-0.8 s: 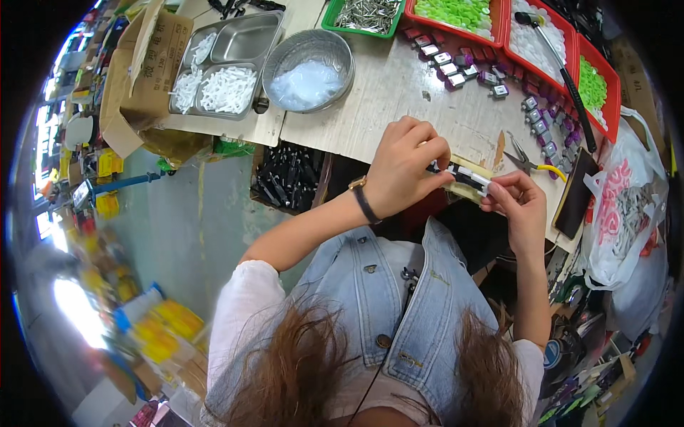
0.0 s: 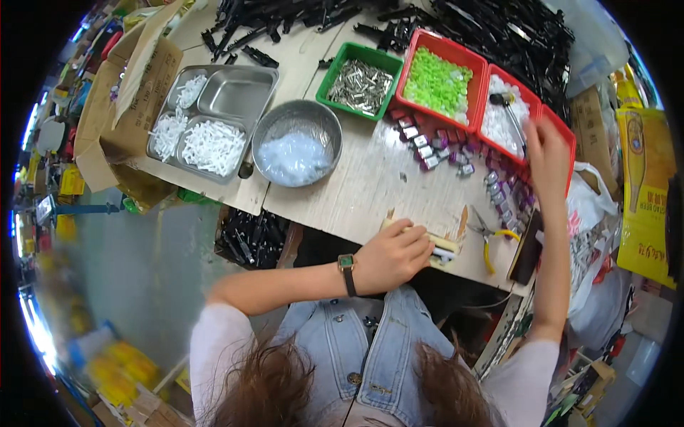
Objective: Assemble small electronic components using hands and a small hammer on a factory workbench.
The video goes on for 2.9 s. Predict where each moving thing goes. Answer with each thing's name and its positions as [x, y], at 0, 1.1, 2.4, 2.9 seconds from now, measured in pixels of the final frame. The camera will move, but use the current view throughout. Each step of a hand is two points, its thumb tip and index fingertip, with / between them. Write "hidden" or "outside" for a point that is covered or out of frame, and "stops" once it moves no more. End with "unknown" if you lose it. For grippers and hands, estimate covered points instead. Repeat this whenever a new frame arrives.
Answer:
small hammer with black grip: [522, 137] [522, 137] [468, 279] [461, 270]
black plastic component assembly: [439, 251] [433, 246] [433, 245] [421, 245]
left hand: [423, 264]/[430, 247] [424, 258]/[432, 236] [417, 244]/[438, 231] [415, 262]/[401, 217]
right hand: [526, 126]/[530, 131] [452, 257]/[457, 243] [470, 300]/[471, 301] [461, 292]/[459, 304]

